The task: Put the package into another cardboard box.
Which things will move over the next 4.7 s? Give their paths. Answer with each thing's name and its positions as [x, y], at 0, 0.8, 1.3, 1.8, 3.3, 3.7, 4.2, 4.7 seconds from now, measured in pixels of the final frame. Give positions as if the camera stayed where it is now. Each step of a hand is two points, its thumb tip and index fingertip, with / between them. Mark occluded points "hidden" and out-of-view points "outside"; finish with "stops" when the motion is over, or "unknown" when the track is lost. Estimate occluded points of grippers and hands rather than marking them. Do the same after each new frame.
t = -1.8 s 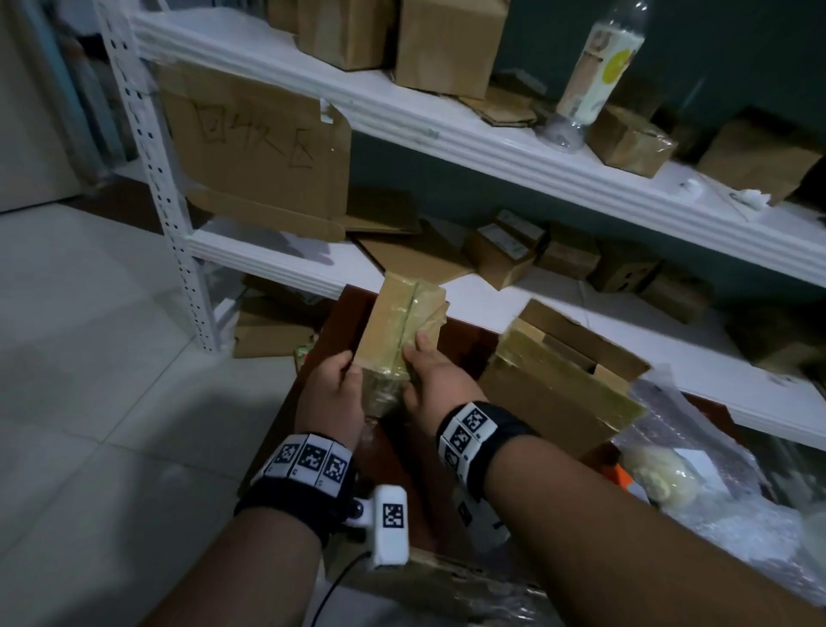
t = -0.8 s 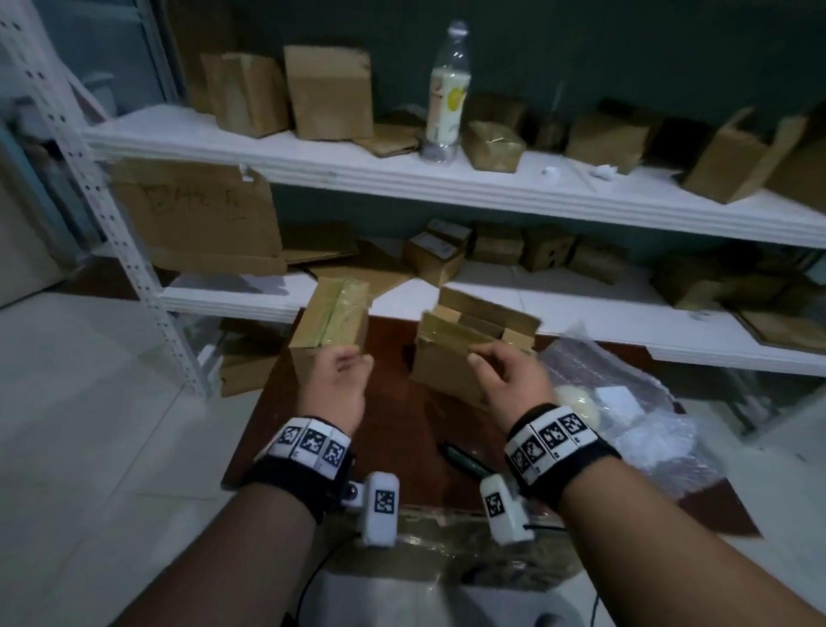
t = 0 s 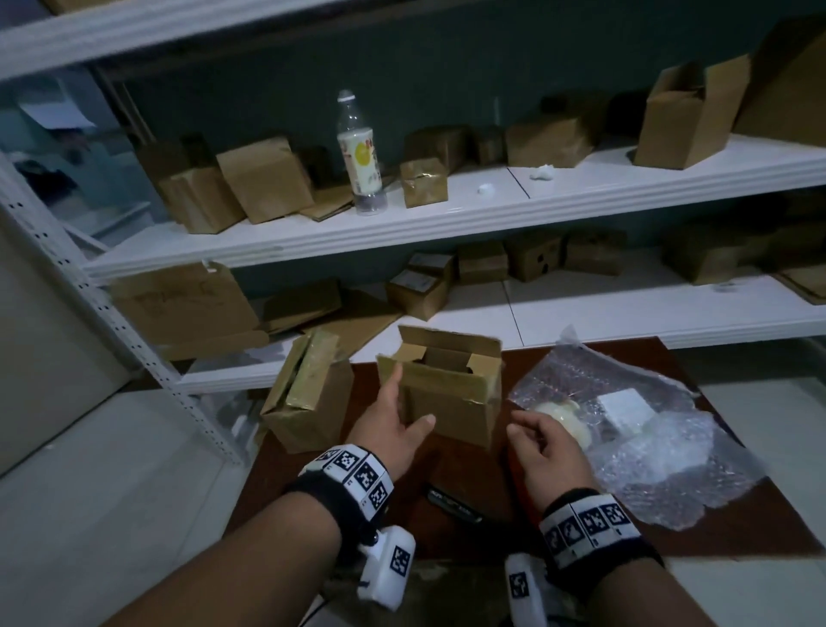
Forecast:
open cardboard box with white label: [443, 385] [445, 398] [430, 409] [443, 425] [446, 429] [439, 426] [440, 420] [441, 417]
left hand: [431, 413]/[399, 358] [431, 381]/[412, 380] [388, 397]/[396, 373] [412, 387]/[425, 363] [394, 402]/[408, 397] [372, 424]/[372, 417] [376, 417]/[376, 416] [370, 355]/[378, 389]
right hand: [513, 428]/[511, 418] [509, 417]/[512, 404] [483, 413]/[498, 402] [483, 416]/[513, 403] [479, 449]/[505, 436] [502, 437]/[490, 448] [505, 429]/[505, 436] [522, 395]/[485, 418]

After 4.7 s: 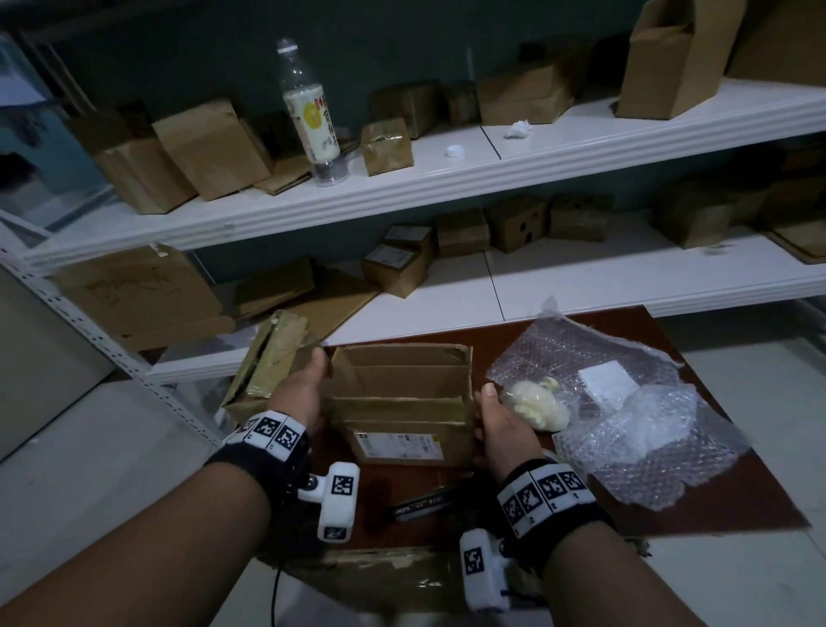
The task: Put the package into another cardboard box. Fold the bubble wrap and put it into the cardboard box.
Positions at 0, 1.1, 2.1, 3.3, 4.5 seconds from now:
open cardboard box with white label: [400, 405] [424, 403] stops
cream item in clear plastic package: [537, 405] [558, 403] [397, 355] hidden [422, 400]
crumpled bubble wrap sheet: [656, 441] [656, 441] [656, 441] [656, 441] [632, 435]
left hand: [324, 341]/[339, 376] [535, 433]/[553, 421] [379, 357]/[379, 354] [468, 361]/[467, 369] [600, 425]/[610, 422]
right hand: [488, 377]/[453, 402] [643, 373]/[591, 390] [471, 392]/[474, 372] [549, 378]/[536, 390] [727, 428]/[735, 441]

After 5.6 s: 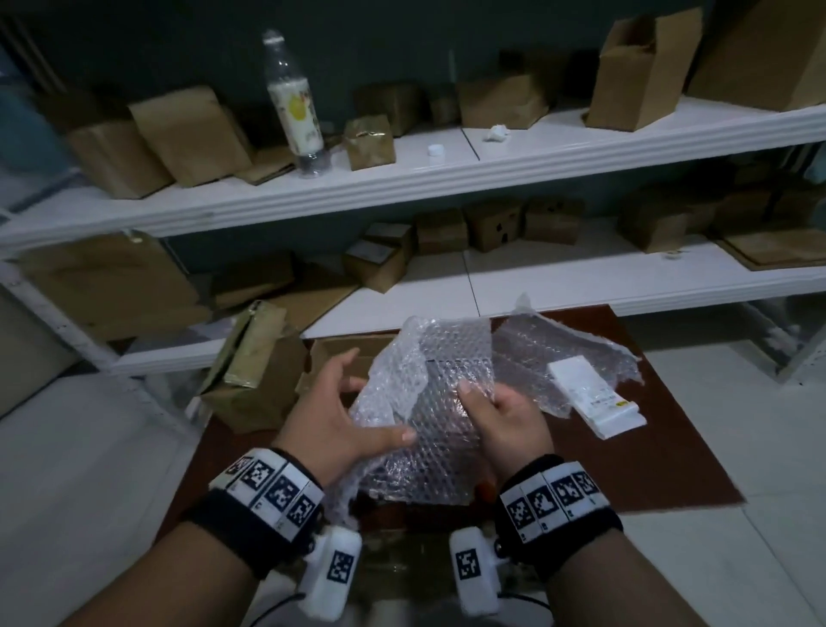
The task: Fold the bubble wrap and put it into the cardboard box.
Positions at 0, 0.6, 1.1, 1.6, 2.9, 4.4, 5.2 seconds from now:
crumpled bubble wrap sheet: [423, 408] [435, 405] [438, 411] [419, 431] [440, 420] [443, 422] [432, 419]
left hand: [416, 443]/[359, 350] [410, 427]/[366, 351] [388, 411]/[379, 355] [341, 393]/[353, 393] [414, 410]/[403, 400] [418, 414]/[407, 398] [413, 415]/[408, 390]
right hand: [461, 383]/[453, 398] [479, 380]/[473, 387] [486, 385]/[482, 380] [485, 404]/[484, 396] [442, 420]/[446, 418] [442, 423]/[452, 405] [433, 422]/[433, 414]

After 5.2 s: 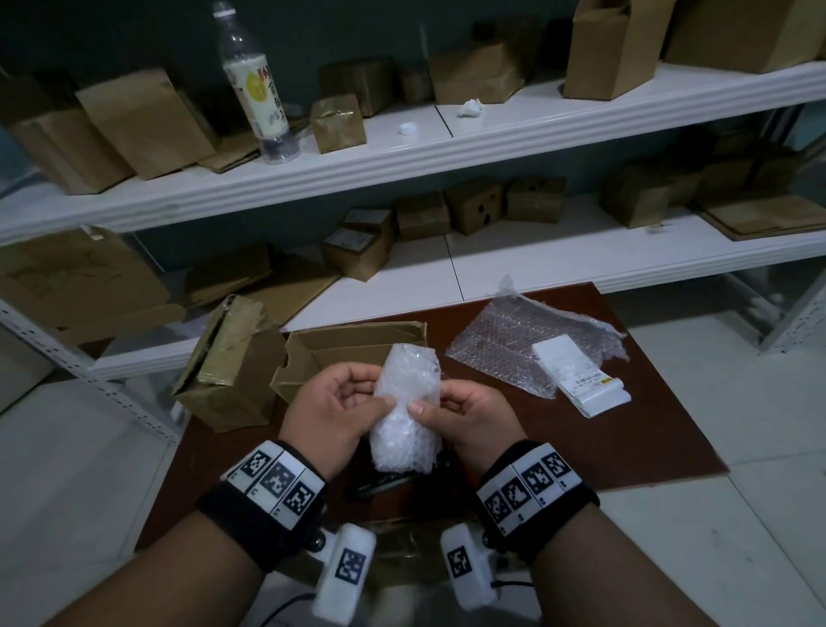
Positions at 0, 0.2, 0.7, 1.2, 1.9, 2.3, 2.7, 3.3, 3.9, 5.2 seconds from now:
crumpled bubble wrap sheet: [407, 407] [362, 323] [408, 344] [413, 371] [414, 381] [404, 371] hidden hidden hidden hidden
flat bubble wrap sheet: [527, 336] [527, 336] [527, 336] [527, 336] [527, 336] [527, 336] [527, 336] [527, 336] [534, 327] [315, 434]
left hand: [389, 404]/[383, 378] [350, 327]/[341, 311] [392, 368]/[391, 356] [404, 378]/[401, 380] [405, 387]/[397, 388] [400, 352]/[409, 355] [474, 331]/[478, 319] [541, 389]/[533, 393] [535, 365]/[541, 342] [238, 424]/[225, 368]
right hand: [410, 410]/[410, 402] [426, 383]/[427, 363] [417, 386]/[418, 359] [423, 384]/[416, 367] [429, 387]/[415, 364] [439, 378]/[438, 330] [522, 367]/[525, 346] [612, 375]/[590, 384] [607, 367]/[585, 377] [335, 440]/[376, 386]

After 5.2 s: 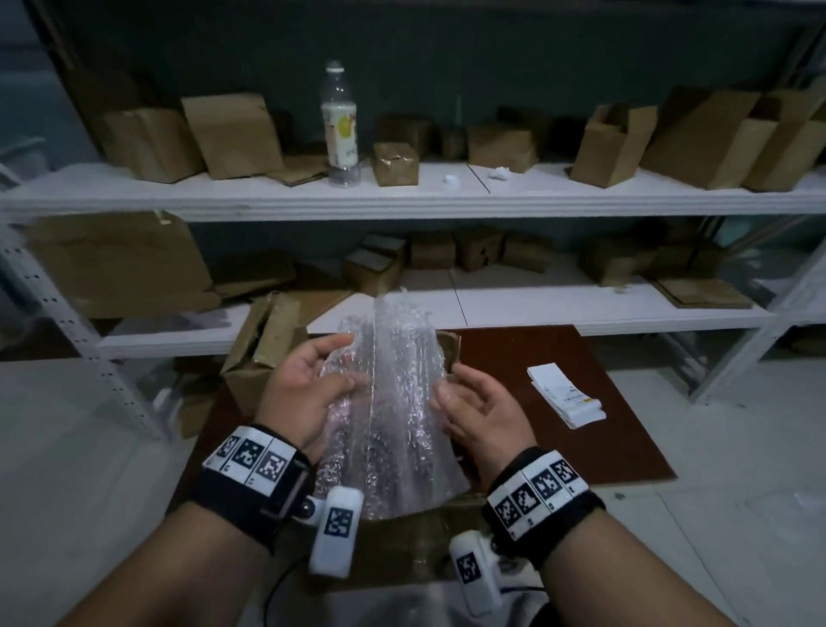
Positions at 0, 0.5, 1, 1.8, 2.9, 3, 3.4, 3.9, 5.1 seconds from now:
flat bubble wrap sheet: [388, 407] [378, 417] [379, 383] [378, 389] [355, 298] [356, 326] [348, 336] [342, 355] [323, 346]
left hand: [361, 383]/[355, 339] [354, 393]/[345, 360] [372, 367]/[380, 366] [384, 405]/[368, 393] [349, 367]/[352, 342] [353, 381]/[359, 360] [350, 386]/[351, 382] [348, 388]/[348, 384] [349, 388]/[345, 385]
right hand: [440, 399]/[452, 371] [389, 394]/[399, 396] [394, 372]/[403, 375] [393, 378]/[402, 368] [395, 315]/[393, 297] [393, 335]/[389, 321] [367, 364]/[376, 351] [367, 371]/[379, 370] [376, 343]/[386, 345]

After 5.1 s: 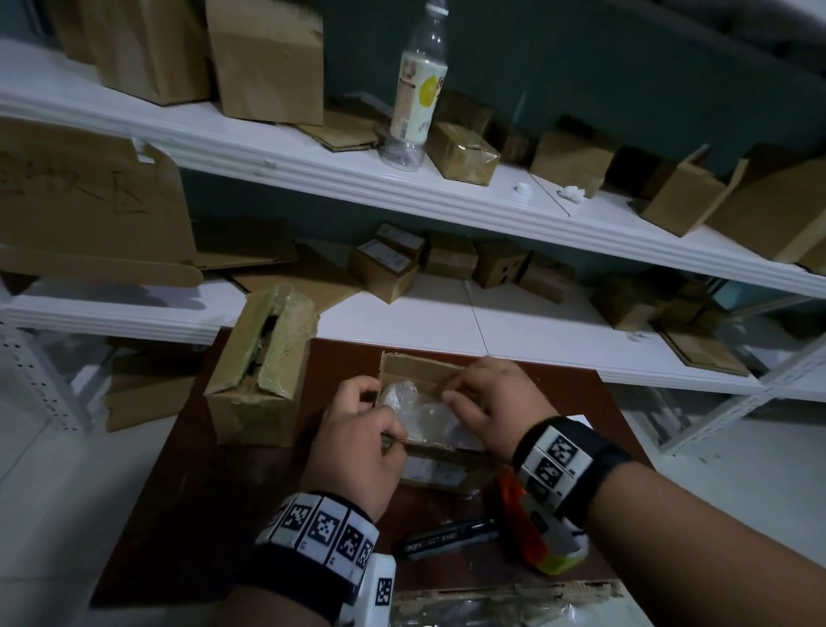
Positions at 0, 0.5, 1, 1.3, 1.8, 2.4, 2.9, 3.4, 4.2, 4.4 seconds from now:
open cardboard box with white label: [432, 429] [443, 442] [440, 438] stops
left hand: [400, 451]/[404, 453] [400, 452]/[405, 457] [407, 457]/[401, 448] [403, 466]/[397, 440] [396, 461]/[397, 436] [422, 476]/[354, 360] [393, 443]/[376, 370] [392, 453]/[367, 367] [411, 445]/[376, 374] [403, 428]/[377, 372]
right hand: [445, 396]/[451, 396] [484, 431]/[521, 384] [471, 444]/[501, 394] [472, 455]/[505, 391] [480, 458]/[515, 391] [487, 452]/[496, 400] [491, 446]/[497, 398] [490, 467]/[485, 402] [481, 454]/[499, 406] [465, 464]/[504, 373]

